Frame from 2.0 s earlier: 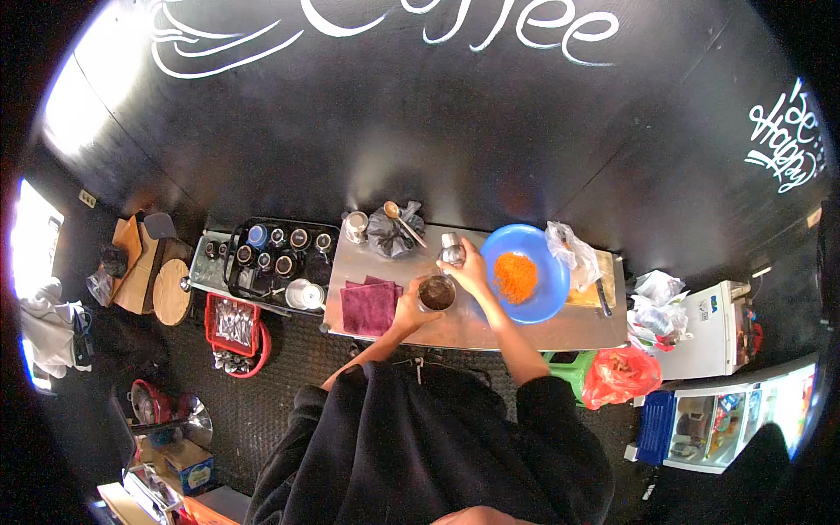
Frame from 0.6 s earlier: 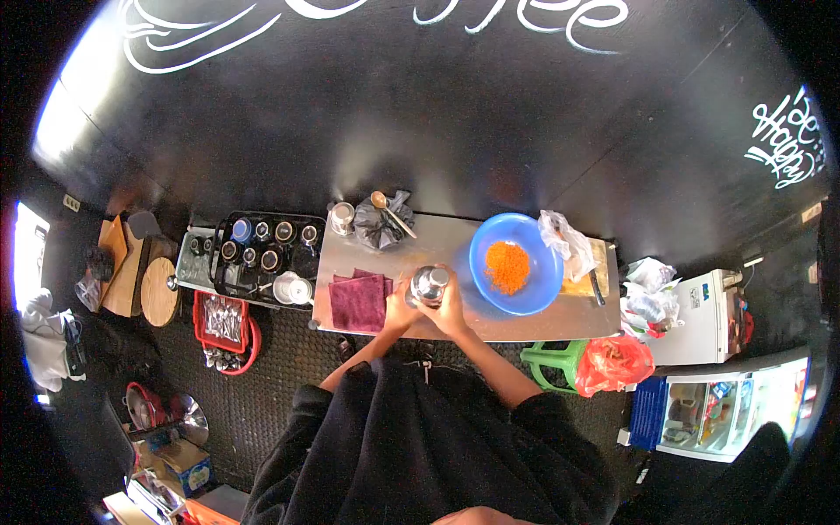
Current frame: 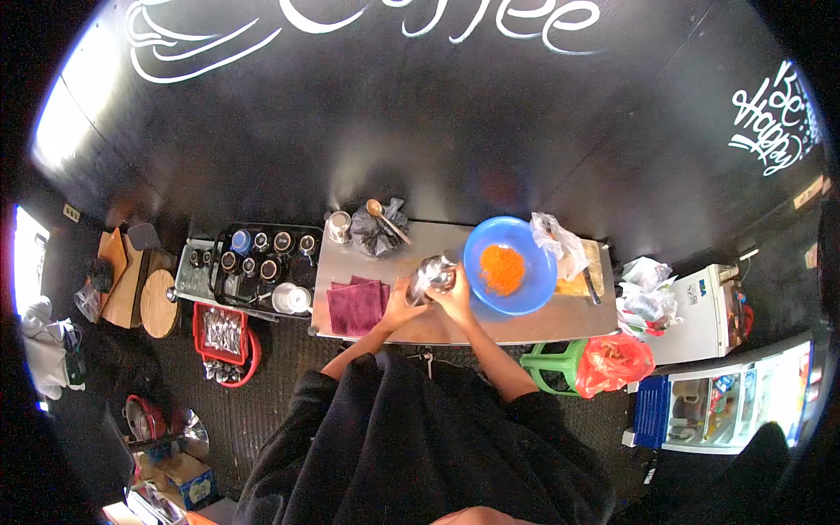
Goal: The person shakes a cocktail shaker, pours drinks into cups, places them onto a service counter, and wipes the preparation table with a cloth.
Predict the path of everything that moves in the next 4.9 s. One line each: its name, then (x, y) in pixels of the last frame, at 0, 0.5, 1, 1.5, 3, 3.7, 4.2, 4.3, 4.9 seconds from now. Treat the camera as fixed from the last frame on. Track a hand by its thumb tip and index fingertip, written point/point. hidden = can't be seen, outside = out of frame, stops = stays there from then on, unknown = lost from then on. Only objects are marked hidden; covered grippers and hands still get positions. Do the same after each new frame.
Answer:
steel cocktail shaker body: (423, 282) (447, 272) (446, 286) (442, 275) (459, 241) (441, 195) (455, 192) (445, 246) (429, 230)
domed steel shaker lid: (442, 273) (482, 240) (480, 243) (470, 239) (510, 179) (488, 131) (517, 132) (485, 154) (465, 145)
left hand: (430, 308)/(417, 277) (454, 303)/(445, 260) (452, 309)/(453, 269) (455, 305)/(441, 252) (327, 264)/(320, 239) (325, 265)/(313, 241) (335, 260)/(336, 235) (336, 255)/(338, 232) (342, 254)/(352, 234)
right hand: (423, 291)/(442, 266) (458, 275)/(468, 224) (470, 285)/(470, 221) (442, 278)/(458, 226) (512, 204)/(490, 189) (491, 156)/(461, 143) (516, 161)/(484, 140) (513, 181)/(464, 151) (470, 175)/(433, 156)

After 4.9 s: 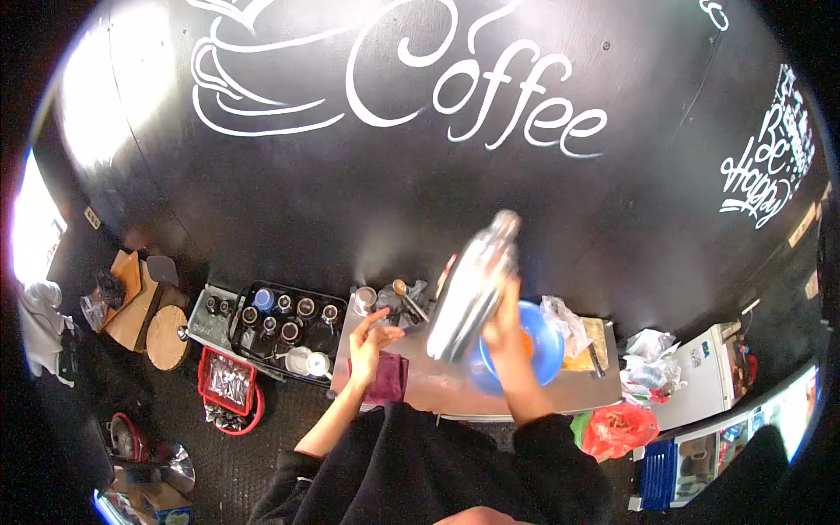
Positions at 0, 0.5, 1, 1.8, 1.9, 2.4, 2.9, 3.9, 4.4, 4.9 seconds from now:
steel cocktail shaker body: (463, 312) (461, 317) (469, 325) (480, 335) (486, 303) (472, 323) (458, 312) (498, 305) (478, 308) (493, 290)
domed steel shaker lid: (496, 243) (480, 240) (481, 245) (497, 253) (514, 233) (489, 252) (477, 260) (544, 259) (504, 261) (556, 259)
left hand: (377, 327)/(387, 311) (386, 335)/(395, 316) (389, 334)/(398, 318) (396, 322)/(408, 310) (397, 320)/(411, 307) (403, 310)/(418, 301) (470, 353)/(462, 312) (401, 306)/(385, 274) (383, 318)/(371, 286) (371, 312)/(359, 283)
right hand: (500, 269)/(469, 250) (495, 254)/(468, 242) (498, 262)/(475, 246) (508, 292)/(482, 269) (519, 262)/(489, 248) (486, 290)/(478, 265) (461, 310)/(494, 253) (520, 295)/(544, 255) (484, 307)/(505, 256) (509, 291)/(522, 247)

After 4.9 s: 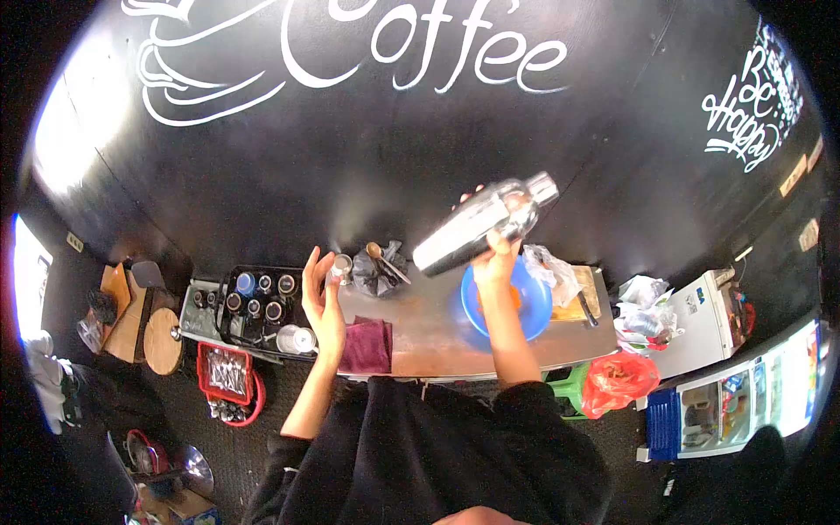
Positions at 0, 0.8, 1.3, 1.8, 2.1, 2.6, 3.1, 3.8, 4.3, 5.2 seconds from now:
steel cocktail shaker body: (455, 239) (444, 273) (436, 269) (445, 281) (423, 309) (397, 300) (405, 308) stops
domed steel shaker lid: (522, 199) (438, 256) (494, 219) (477, 228) (420, 271) (395, 289) (406, 297) stops
left hand: (333, 278)/(318, 249) (353, 279)/(341, 250) (339, 278)/(330, 252) (321, 268)/(311, 242) (365, 280)/(358, 250) (410, 308)/(395, 279) (418, 315)/(401, 284) (400, 320)/(370, 290) (331, 330)/(307, 306) (302, 369)/(303, 341)
right hand: (471, 238)/(485, 191) (438, 290)/(462, 230) (481, 254)/(455, 218) (460, 280)/(461, 226) (417, 318)/(421, 255) (387, 321)/(401, 271) (396, 324)/(408, 283) (397, 322)/(422, 273) (336, 322)/(334, 304) (308, 309)/(311, 305)

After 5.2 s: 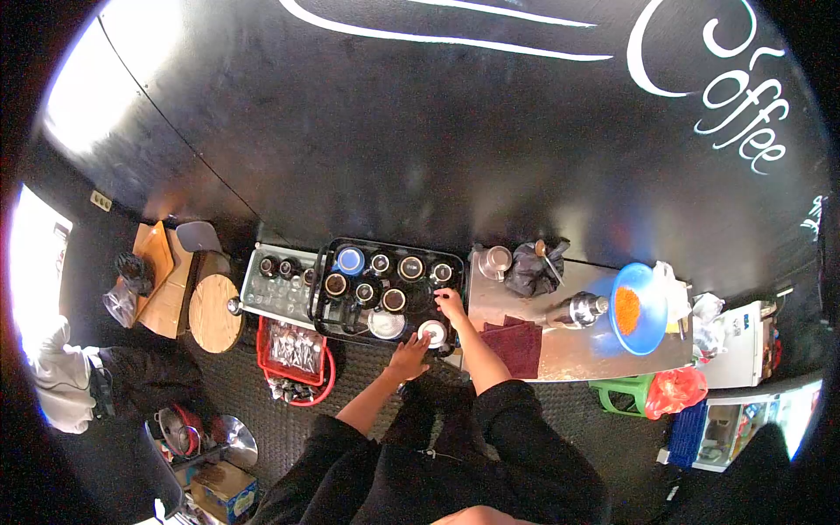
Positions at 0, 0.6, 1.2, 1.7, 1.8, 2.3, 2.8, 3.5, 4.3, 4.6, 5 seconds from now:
steel cocktail shaker body: (564, 314) (564, 314) (564, 314) (564, 314) (564, 314) (564, 314) (588, 311) (641, 319) (641, 354) (653, 313) (644, 317)
domed steel shaker lid: (591, 307) (591, 307) (591, 307) (591, 307) (591, 307) (591, 307) (610, 305) (688, 311) (697, 328) (701, 292) (691, 297)
dark cup with white interior: (441, 274) (433, 291) (542, 340) (573, 353) (568, 351) (558, 345) (561, 336) (622, 364) stops
left hand: (428, 369)/(429, 336) (428, 332)/(412, 306) (548, 370)/(539, 312) (577, 375)/(571, 336) (573, 375)/(567, 333) (567, 364)/(546, 329) (570, 356)/(547, 321) (661, 357)/(663, 310) (641, 385)/(653, 323) (677, 363)/(683, 306) (664, 349)/(657, 302)
right hand: (433, 298)/(434, 291) (456, 301)/(458, 309) (547, 361)/(535, 356) (579, 363)/(581, 337) (574, 359)/(574, 333) (587, 336)/(622, 297) (591, 322)/(622, 296) (668, 346)/(686, 303) (693, 384)/(707, 328) (714, 364)/(735, 293) (675, 344)/(705, 297)

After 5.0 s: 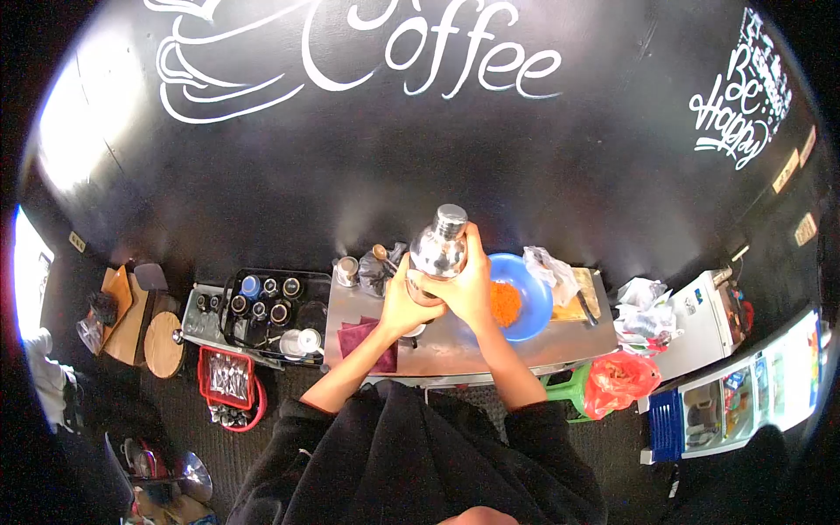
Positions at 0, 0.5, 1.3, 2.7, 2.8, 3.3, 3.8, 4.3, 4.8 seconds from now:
steel cocktail shaker body: (430, 276) (413, 280) (405, 277) (421, 296) (414, 298) (380, 308) (396, 311) (431, 320) (433, 322)
domed steel shaker lid: (446, 235) (425, 238) (414, 236) (432, 237) (439, 248) (433, 296) (438, 289) stops
left hand: (447, 299)/(425, 254) (431, 313)/(418, 257) (424, 294)/(392, 252) (431, 335)/(423, 277) (425, 332)/(413, 277) (396, 336)/(376, 288) (414, 332)/(383, 293) (430, 348)/(410, 302) (398, 377)/(383, 334)
right hand: (412, 276)/(451, 226) (412, 288)/(421, 223) (393, 270)/(413, 233) (449, 247)/(423, 227) (457, 229)/(434, 232) (424, 283)/(431, 291) (431, 304)/(439, 274) (418, 338)/(441, 300) (428, 339)/(441, 304)

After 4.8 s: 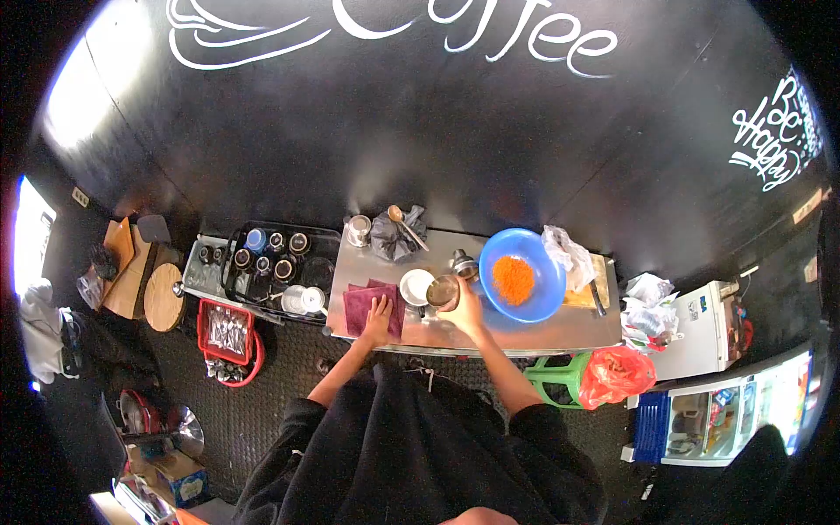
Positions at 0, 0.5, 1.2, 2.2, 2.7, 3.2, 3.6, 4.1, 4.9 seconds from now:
steel cocktail shaker body: (444, 293) (442, 289) (440, 287) (439, 287) (437, 287) (438, 289) (442, 284) (456, 278) (459, 278)
left hand: (401, 345)/(390, 299) (398, 342)/(391, 298) (396, 339)/(391, 299) (399, 334)/(390, 298) (397, 334)/(390, 299) (398, 334)/(389, 299) (412, 309)/(400, 303) (420, 304)/(423, 313) (401, 314)/(406, 315)
right hand: (437, 310)/(455, 275) (438, 309)/(450, 271) (439, 310)/(447, 269) (439, 308)/(446, 277) (439, 308)/(448, 274) (441, 310)/(449, 273) (435, 306)/(454, 269) (439, 290)/(469, 266) (448, 305)/(463, 287)

